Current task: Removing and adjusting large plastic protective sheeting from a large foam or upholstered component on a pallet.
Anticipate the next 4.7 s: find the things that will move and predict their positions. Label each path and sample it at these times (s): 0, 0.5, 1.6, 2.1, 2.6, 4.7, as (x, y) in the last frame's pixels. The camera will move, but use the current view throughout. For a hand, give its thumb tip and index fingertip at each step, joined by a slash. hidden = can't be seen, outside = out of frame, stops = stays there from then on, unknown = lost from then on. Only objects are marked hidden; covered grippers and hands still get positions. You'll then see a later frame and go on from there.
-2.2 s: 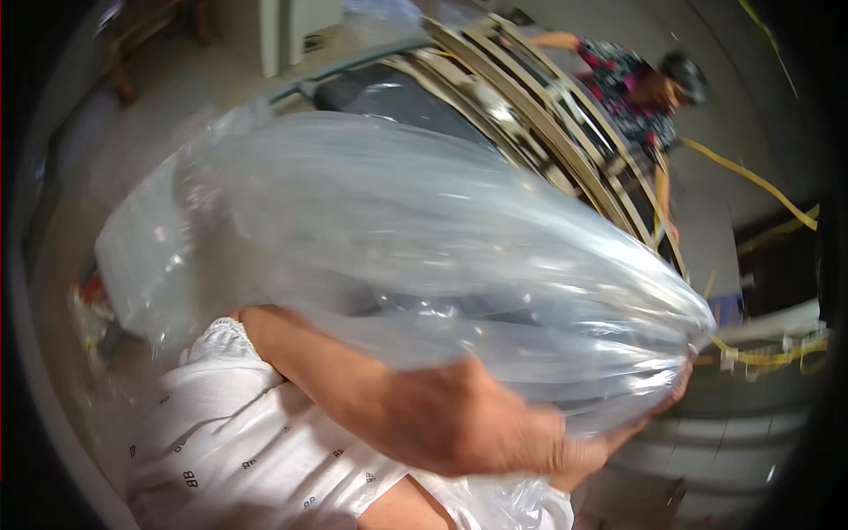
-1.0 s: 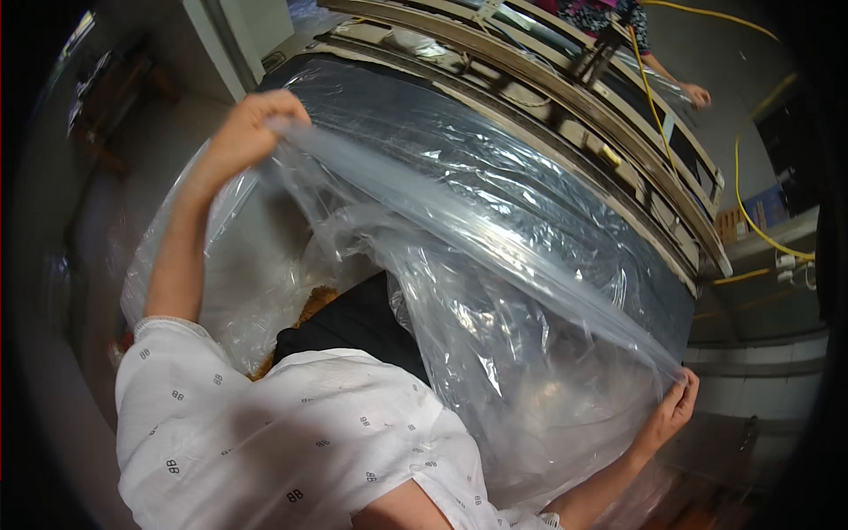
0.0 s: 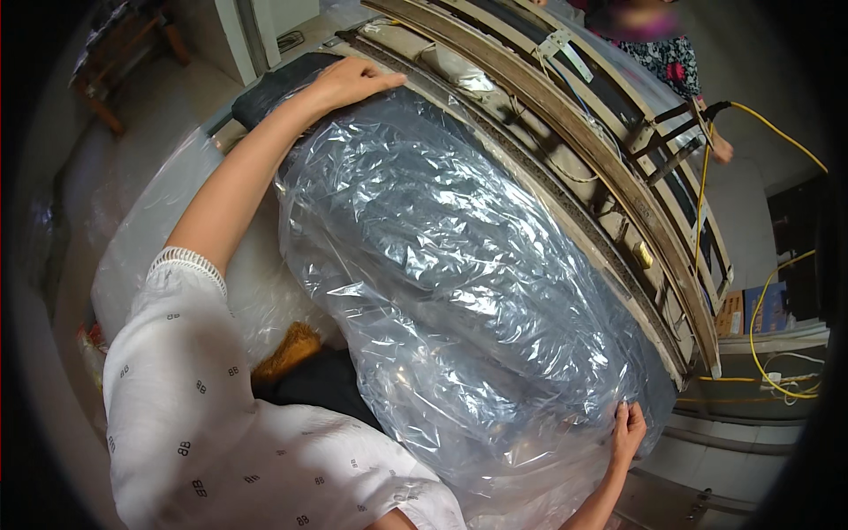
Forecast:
large clear plastic sheeting: (457, 285) (441, 274) (436, 304) (505, 357) (495, 372) (562, 402)
left hand: (397, 82)/(377, 78) (364, 61)/(361, 64) (326, 63)/(322, 63) (309, 55)/(306, 49) (193, 77)/(199, 73) (470, 71)/(477, 56)
right hand: (626, 404)/(624, 421) (622, 427)/(619, 427) (629, 490)/(630, 477) (670, 400)/(671, 400) (654, 373)/(656, 371) (677, 423)/(662, 434)

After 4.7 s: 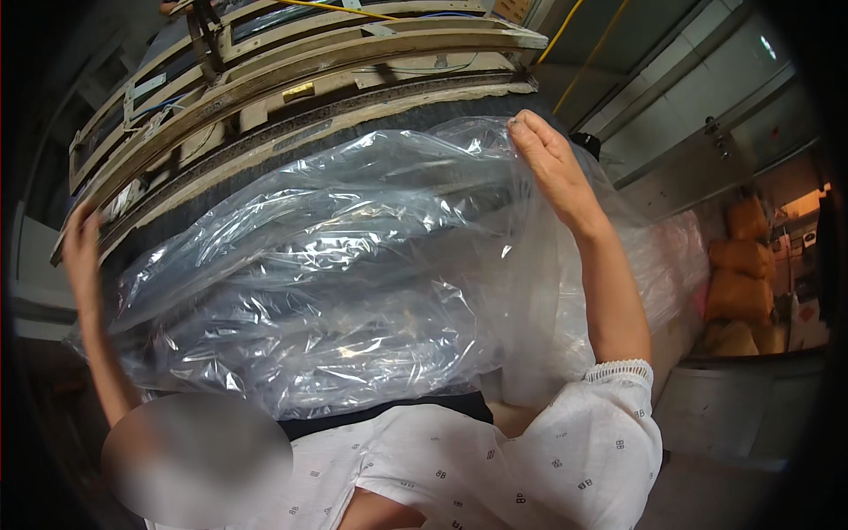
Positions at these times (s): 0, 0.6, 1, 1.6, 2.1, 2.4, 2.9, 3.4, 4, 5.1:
large clear plastic sheeting: (358, 272) (375, 322) (312, 402) (401, 291) (398, 276) (360, 282) (265, 317) (243, 336) (223, 342) (361, 298)
left hand: (91, 216)/(89, 200) (245, 277)/(241, 281) unknown
right hand: (514, 124)/(522, 149) (499, 234)/(500, 231) (519, 263)/(512, 253) (708, 132)/(717, 119) (526, 130)/(528, 118) (533, 153)/(537, 136) (518, 91)/(535, 92) (110, 322)/(111, 289) (558, 276)/(537, 250) (538, 208)/(544, 205)

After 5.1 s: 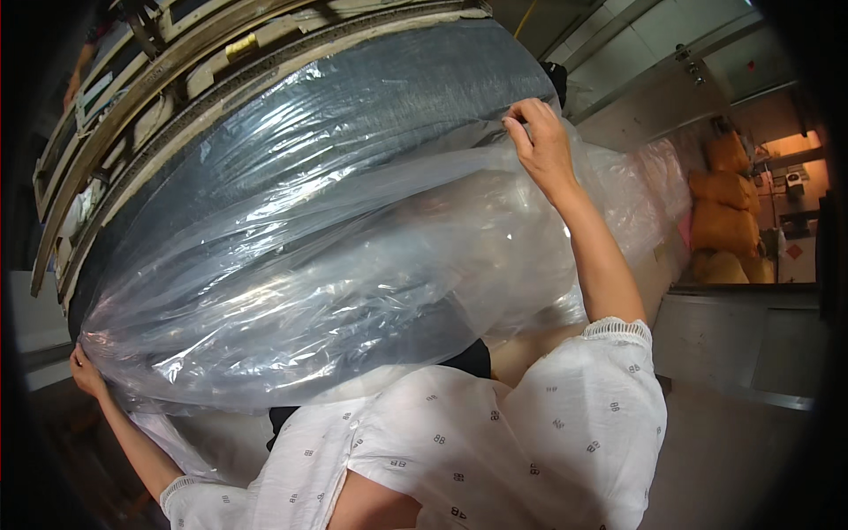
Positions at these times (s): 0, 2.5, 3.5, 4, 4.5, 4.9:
large clear plastic sheeting: (338, 238) (292, 260) (276, 215) (281, 214) (276, 201) (303, 226)
left hand: (75, 345)/(75, 349) (96, 458)/(90, 448) (57, 304)/(57, 298) (55, 313)/(57, 308) (49, 316)/(51, 314) (112, 169)/(106, 145)
right hand: (512, 121)/(518, 118) (405, 46)/(415, 43) (443, 0)/(447, 4) outside/(473, 2) (452, 12)/(469, 19) (460, 54)/(476, 79)

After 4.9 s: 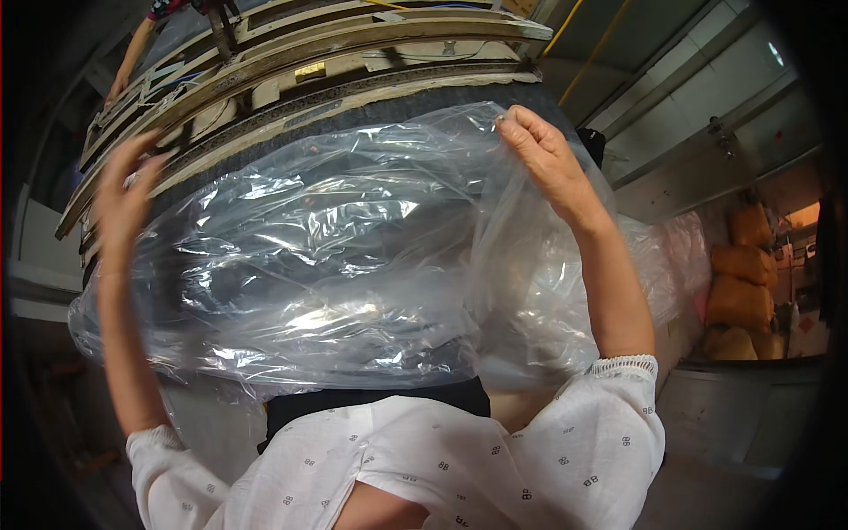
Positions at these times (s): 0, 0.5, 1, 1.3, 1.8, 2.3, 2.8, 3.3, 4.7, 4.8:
large clear plastic sheeting: (338, 258) (416, 282) (444, 241) (405, 260) (303, 278) (250, 311) (247, 293) (336, 250) (327, 287) (327, 288)
left hand: (158, 158)/(155, 132) (305, 156)/(300, 159) (93, 306)/(95, 314) (87, 368)/(91, 373) (104, 256)/(104, 254) (105, 244)/(105, 245) (102, 248)/(102, 246) (98, 263)/(99, 261) (77, 403)/(76, 398) (84, 408)/(82, 403)
right hand: (501, 123)/(512, 148) (585, 340)/(589, 341) (682, 84)/(687, 80) (530, 125)/(536, 109) (573, 106)/(582, 110) (125, 280)/(128, 260) (493, 189)/(462, 169) (573, 163)/(577, 167) (458, 108)/(469, 103) (458, 106)/(468, 100)

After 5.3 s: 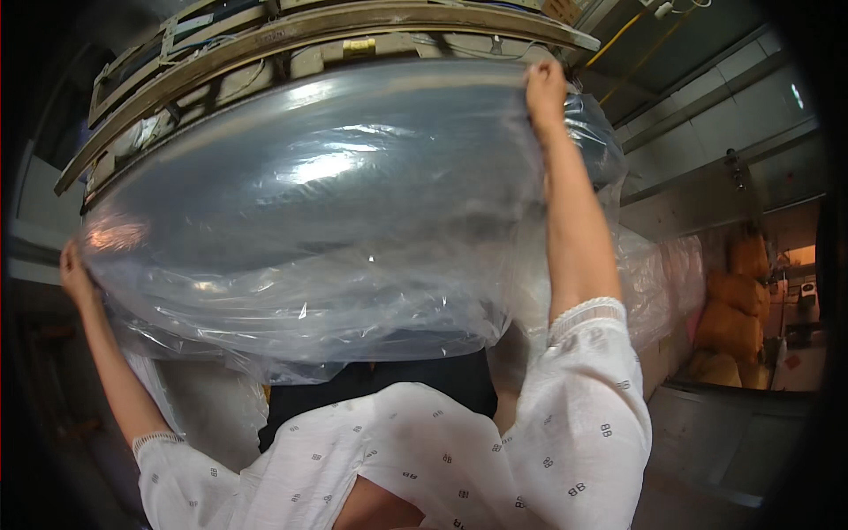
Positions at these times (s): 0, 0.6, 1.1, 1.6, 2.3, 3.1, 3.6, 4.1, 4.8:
large clear plastic sheeting: (331, 225) (329, 212) (344, 209) (307, 261) (414, 285) (445, 269) (424, 299) (418, 226) (311, 254)
left hand: (64, 258)/(65, 251) (87, 204)/(86, 207) (83, 212)/(86, 208) unknown
right hand: (527, 66)/(530, 68) (517, 67)/(531, 70) (546, 57)/(548, 69) (443, 122)/(446, 117) (464, 183)/(456, 149) (471, 165)/(479, 157) (637, 265)/(637, 265) (589, 132)/(597, 117) (594, 114)/(593, 113)

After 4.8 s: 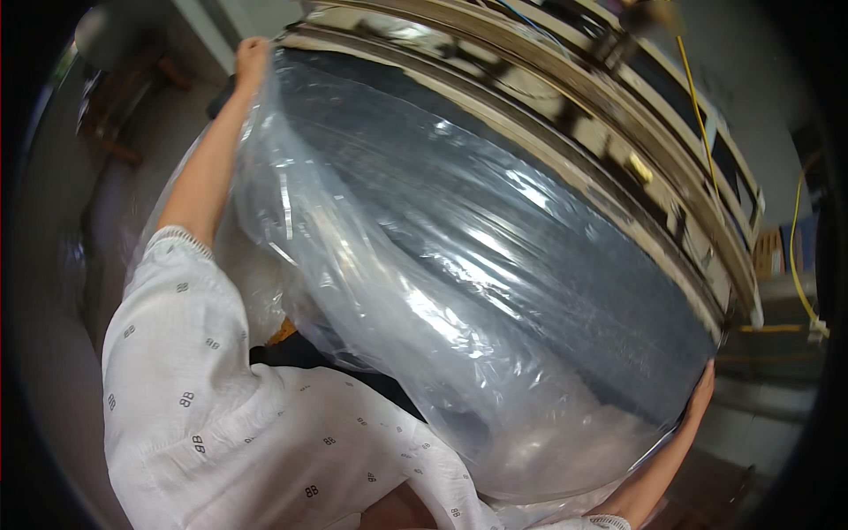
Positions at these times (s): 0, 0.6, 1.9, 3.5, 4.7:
large clear plastic sheeting: (450, 278) (379, 240) (512, 329) (483, 289) (443, 222)
left hand: (258, 39)/(256, 40) (267, 36)/(269, 38) (223, 60)/(221, 56) (134, 75)/(143, 68) (282, 25)/(277, 30)
right hand: (708, 360)/(708, 356) (336, 80)/(323, 92) (688, 407)/(714, 407) (750, 305)/(748, 295) (726, 320)/(730, 330)

